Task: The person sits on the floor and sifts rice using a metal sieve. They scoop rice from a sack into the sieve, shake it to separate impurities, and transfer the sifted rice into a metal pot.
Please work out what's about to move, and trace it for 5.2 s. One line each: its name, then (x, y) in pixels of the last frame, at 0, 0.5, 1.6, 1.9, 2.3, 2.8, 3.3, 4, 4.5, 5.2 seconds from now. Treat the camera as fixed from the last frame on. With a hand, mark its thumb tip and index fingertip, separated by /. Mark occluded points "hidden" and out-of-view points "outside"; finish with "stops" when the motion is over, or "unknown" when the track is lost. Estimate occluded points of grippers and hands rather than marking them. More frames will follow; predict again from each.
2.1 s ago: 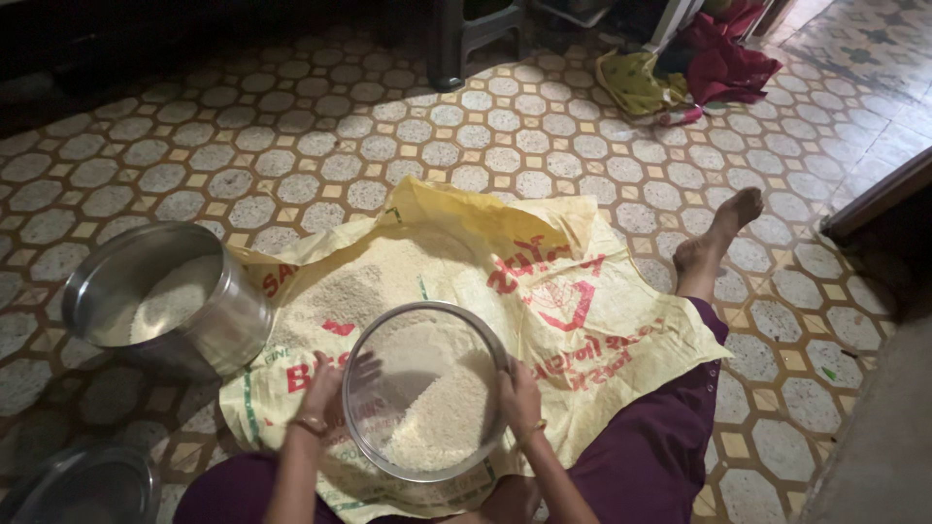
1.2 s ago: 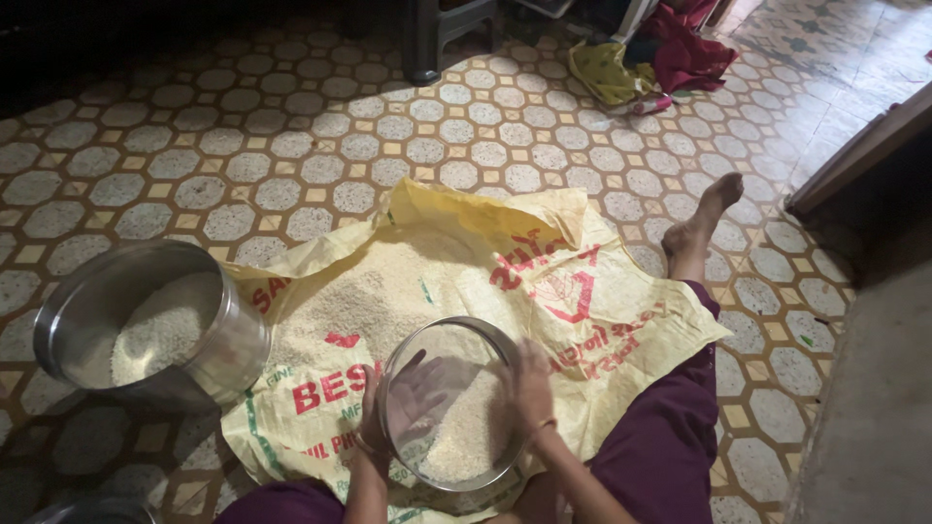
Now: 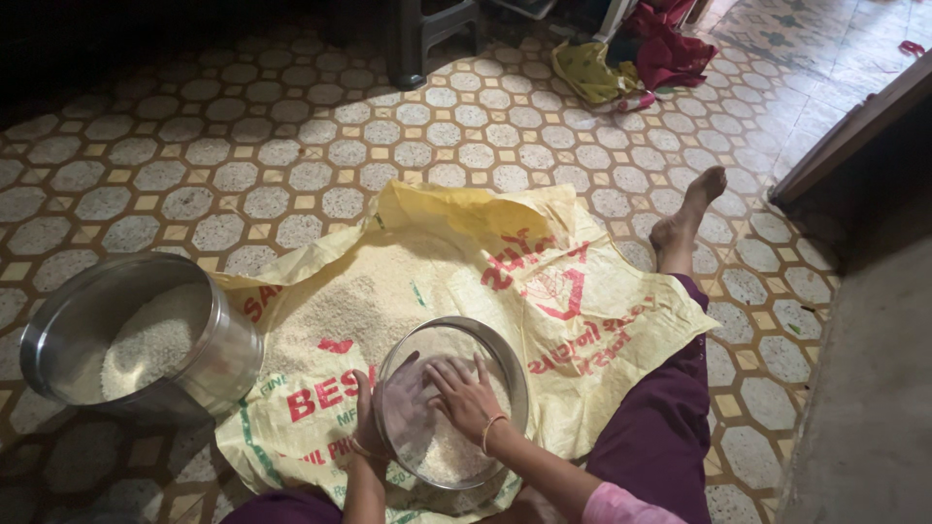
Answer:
round metal sieve: (451, 402) (453, 402) (436, 373) (428, 359) (283, 234) (30, 206) outside (326, 211) (448, 272) (429, 274)
left hand: (351, 369)/(418, 355) (358, 367)/(422, 363) (368, 356)/(378, 350) (321, 364)/(346, 339) (317, 369)/(349, 345) (322, 365)/(350, 341) (334, 360)/(354, 345) (343, 364)/(357, 348) (365, 342)/(354, 332) (385, 295)/(365, 284)
right hand: (430, 401)/(430, 365) (451, 393)/(450, 364) (508, 398)/(501, 397) (500, 382)/(485, 382) (366, 273)/(382, 255) (132, 293)/(196, 227) (152, 348)/(148, 261) (390, 303)/(432, 245) (475, 321)/(506, 294) (449, 332)/(483, 306)

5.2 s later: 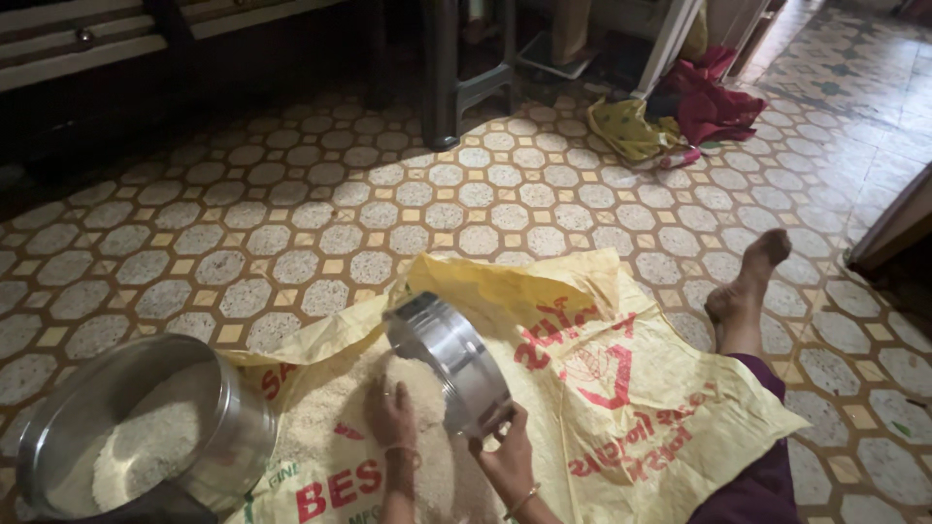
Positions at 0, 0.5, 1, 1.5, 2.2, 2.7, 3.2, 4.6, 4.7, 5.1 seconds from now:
round metal sieve: (447, 364) (537, 415) (442, 523) (414, 495) (442, 478) (436, 472) (438, 473) (409, 484) (467, 474) (438, 471)
left hand: (400, 381)/(380, 367) (510, 435)/(495, 404) (362, 521)/(367, 492) (340, 489)/(351, 473) (369, 483)/(373, 470) (362, 494)/(366, 472) (380, 503)/(355, 461) (335, 503)/(339, 472) (399, 505)/(381, 468) (371, 503)/(360, 470)
right hand: (468, 435)/(507, 404) (576, 476)/(578, 467) (535, 523)/outside (559, 502)/(508, 496) (586, 486)/(529, 486) (584, 483)/(527, 476) (578, 485)/(521, 477) (581, 488)/(512, 492) (594, 485)/(528, 476) (590, 486)/(521, 479)

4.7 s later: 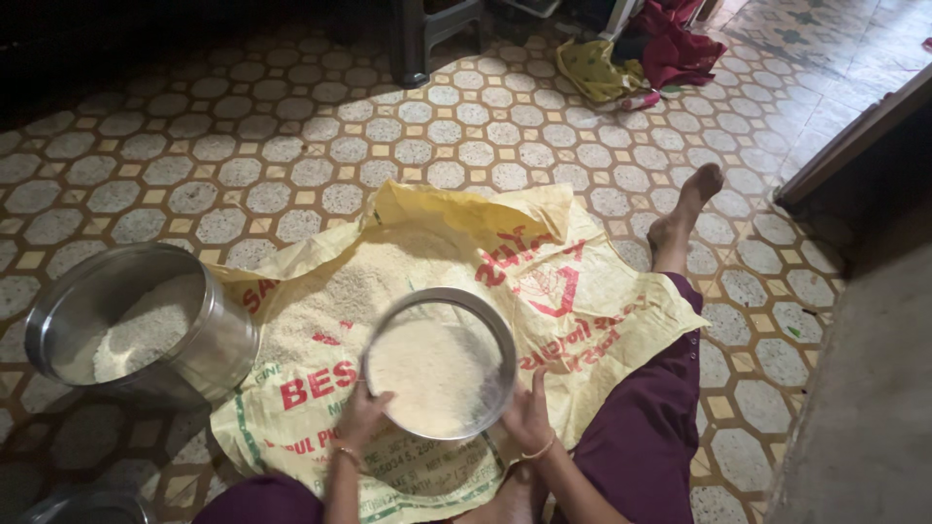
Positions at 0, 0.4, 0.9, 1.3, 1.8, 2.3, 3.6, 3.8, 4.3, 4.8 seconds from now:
round metal sieve: (438, 364) (414, 360) (434, 362) (402, 365) (414, 395) (401, 369) (390, 365) (413, 351) (451, 342) (444, 371)
left hand: (381, 389)/(366, 363) (357, 386)/(347, 363) (381, 390)/(360, 362) (353, 389)/(345, 373) (350, 373)/(342, 357) (352, 384)/(335, 367) (345, 377)/(334, 358) (367, 390)/(346, 368) (403, 386)/(372, 365) (384, 384)/(365, 347)
right hand: (543, 367)/(489, 364) (538, 366)/(483, 365) (541, 368)/(487, 366) (521, 373)/(472, 372) (494, 390)/(491, 363) (528, 365)/(484, 362) (534, 367)/(475, 365) (533, 366)/(488, 361) (493, 389)/(485, 369) (518, 371)/(484, 368)

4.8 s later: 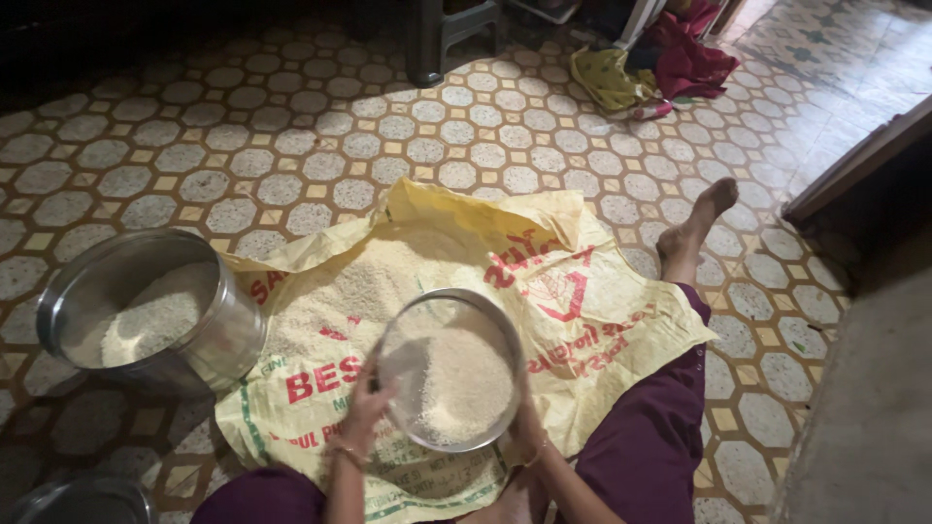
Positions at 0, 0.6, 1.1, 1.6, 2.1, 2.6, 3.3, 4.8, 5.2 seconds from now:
round metal sieve: (450, 370) (401, 370) (404, 369) (413, 370) (425, 373) (425, 384) stops
left hand: (390, 380)/(372, 343) (353, 378)/(342, 356) (359, 377)/(350, 357) (361, 376)/(349, 352) (360, 391)/(347, 361) (407, 404)/(405, 399) (401, 401)/(401, 399) (393, 376)/(388, 359) (441, 398)/(445, 418)
right hand: (523, 373)/(489, 369) (524, 374)/(482, 368) (526, 374)/(489, 364) (511, 375)/(486, 366) (487, 392)/(488, 367) (490, 390)/(491, 369) stops

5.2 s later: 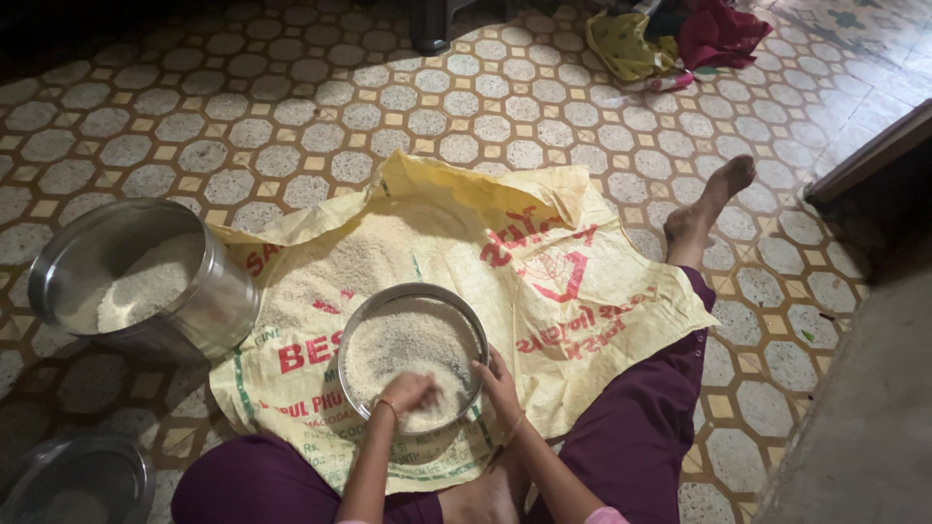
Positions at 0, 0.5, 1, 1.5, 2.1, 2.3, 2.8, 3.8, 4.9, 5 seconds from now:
left hand: (433, 377)/(436, 396) (446, 336)/(428, 311) (430, 382)/(434, 377) (411, 361)/(392, 336) (431, 370)/(401, 340) (431, 357)/(403, 329) (434, 353)/(407, 323) (471, 341)/(451, 319) (458, 388)/(460, 389) (444, 364)/(448, 356)

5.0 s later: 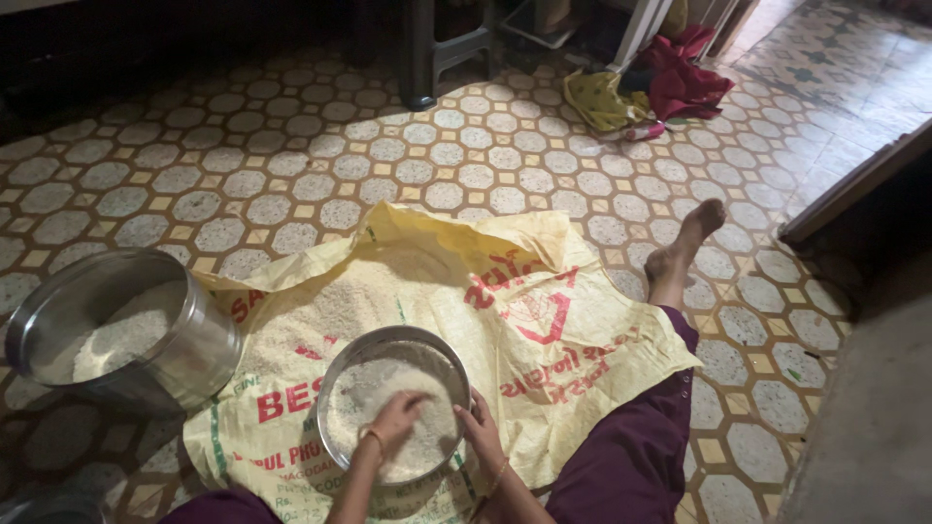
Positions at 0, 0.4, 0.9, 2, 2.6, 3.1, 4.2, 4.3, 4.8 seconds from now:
round metal sieve: (395, 406) (393, 404) (395, 407) (373, 393) (346, 389) (385, 384) outside outside (191, 237)
left hand: (423, 409)/(428, 400) (404, 422)/(360, 397) (416, 412)/(377, 390) (312, 388)/(314, 376) (266, 379)/(287, 372) (284, 381)/(300, 359) (270, 391)/(305, 370) (271, 390)/(307, 371) (291, 385)/(299, 379)
right hand: (458, 410)/(465, 387) (457, 407)/(465, 385) (459, 407)/(467, 386) (464, 380)/(455, 375) (455, 379)/(437, 379) (452, 426)/(443, 426) (100, 353)/(70, 284) (110, 348)/(65, 297) (268, 325)/(303, 267)

